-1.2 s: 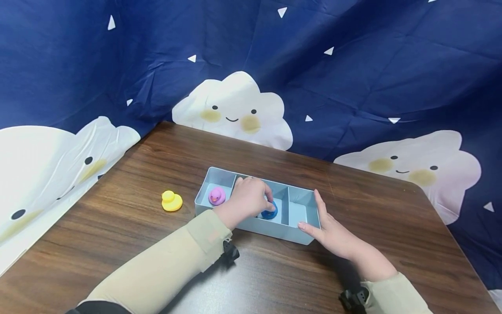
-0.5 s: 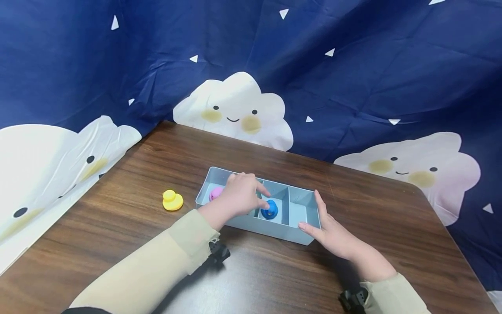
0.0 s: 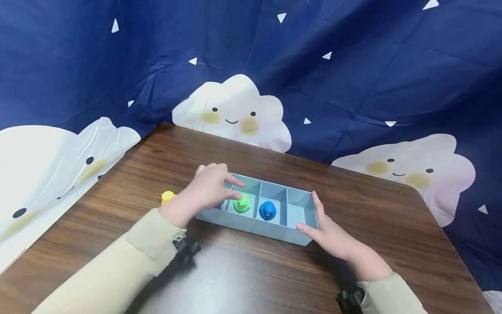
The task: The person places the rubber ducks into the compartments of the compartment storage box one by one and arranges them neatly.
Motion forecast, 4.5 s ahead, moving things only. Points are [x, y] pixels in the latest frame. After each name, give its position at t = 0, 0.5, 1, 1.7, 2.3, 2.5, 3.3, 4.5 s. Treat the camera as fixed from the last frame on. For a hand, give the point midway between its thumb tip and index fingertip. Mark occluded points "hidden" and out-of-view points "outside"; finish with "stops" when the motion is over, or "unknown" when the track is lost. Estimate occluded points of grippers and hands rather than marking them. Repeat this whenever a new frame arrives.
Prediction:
yellow rubber duck: [168, 198] [168, 198] [168, 198] [172, 202] [174, 202] [173, 201] [182, 189] [220, 183]
left hand: [249, 193] [200, 184] [176, 192] [176, 196] [179, 198] [178, 197] [186, 185] [224, 180]

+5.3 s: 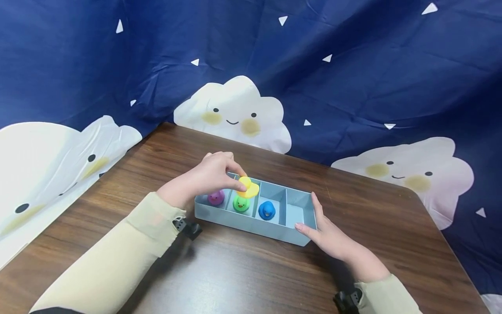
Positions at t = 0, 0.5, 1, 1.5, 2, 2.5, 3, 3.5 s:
yellow rubber duck: [248, 188] [267, 191] [286, 198] [294, 201] [301, 201] [303, 209] [302, 213] [299, 215]
left hand: [253, 185] [271, 188] [292, 195] [300, 198] [306, 199] [309, 206] [308, 210] [305, 212]

